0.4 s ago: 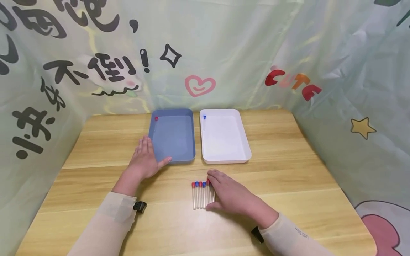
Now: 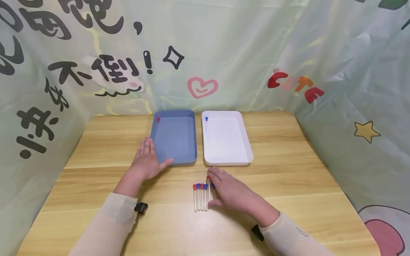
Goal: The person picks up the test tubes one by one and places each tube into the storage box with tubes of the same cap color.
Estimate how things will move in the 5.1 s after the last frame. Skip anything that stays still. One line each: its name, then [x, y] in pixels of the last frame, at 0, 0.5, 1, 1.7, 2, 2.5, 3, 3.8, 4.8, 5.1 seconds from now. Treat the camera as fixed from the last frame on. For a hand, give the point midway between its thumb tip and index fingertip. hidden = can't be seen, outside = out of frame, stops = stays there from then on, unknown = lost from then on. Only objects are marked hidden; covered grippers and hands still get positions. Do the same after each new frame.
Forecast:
red-capped test tube: [209, 189] [204, 186] [200, 176] [191, 160] [187, 152] [181, 147] [174, 147] stops
right hand: [211, 190] [206, 186] [202, 177] [194, 160] [189, 153] [183, 147] [176, 146] [175, 148] [175, 146] [175, 142]

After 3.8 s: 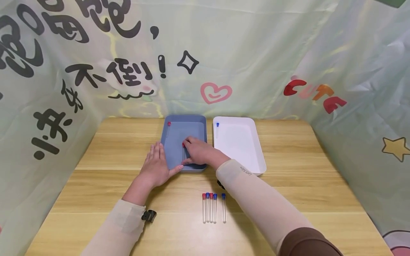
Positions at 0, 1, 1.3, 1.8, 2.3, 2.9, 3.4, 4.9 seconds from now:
right hand: [185, 153] [185, 152] [185, 147] [193, 151] [200, 166] [207, 186] [213, 199] [215, 206]

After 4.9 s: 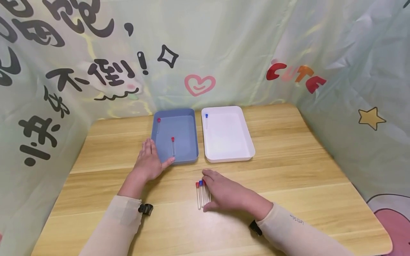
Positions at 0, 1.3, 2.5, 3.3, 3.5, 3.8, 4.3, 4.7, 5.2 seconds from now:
red-capped test tube: [205, 193] [203, 178] [192, 161] [186, 155] [184, 154] [184, 153] [182, 149] stops
right hand: [206, 193] [204, 178] [193, 159] [187, 153] [186, 153] [185, 151] [183, 149] stops

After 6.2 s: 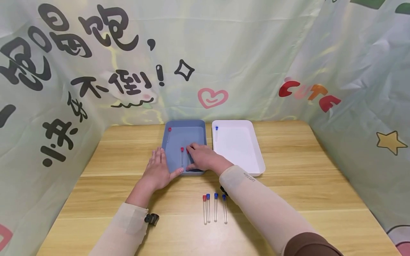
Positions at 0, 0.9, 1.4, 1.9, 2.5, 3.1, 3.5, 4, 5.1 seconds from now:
right hand: [189, 158] [189, 158] [189, 157] [188, 155] [189, 155] [194, 161] [202, 169] [206, 182] [205, 203]

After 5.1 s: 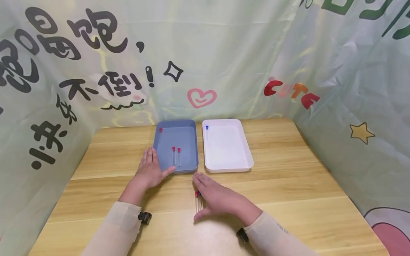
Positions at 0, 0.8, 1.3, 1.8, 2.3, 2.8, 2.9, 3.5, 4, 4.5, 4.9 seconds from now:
red-capped test tube: [197, 205] [197, 205] [197, 202] [197, 204] [196, 204] [197, 204] [197, 204] [196, 204] [197, 201] [196, 194] [198, 184]
right hand: [197, 198] [196, 204] [198, 202] [198, 203] [198, 204] [198, 205] [198, 205] [198, 205] [197, 200] [196, 194] [198, 184]

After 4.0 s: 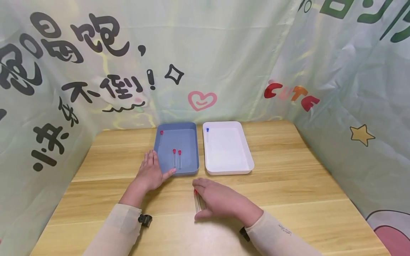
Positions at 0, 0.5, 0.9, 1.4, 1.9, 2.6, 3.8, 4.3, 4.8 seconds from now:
red-capped test tube: [197, 203] [196, 196] [198, 186] [198, 178] [196, 172] [193, 163] [189, 159] stops
right hand: [197, 202] [197, 196] [199, 186] [199, 178] [197, 172] [194, 163] [190, 159] stops

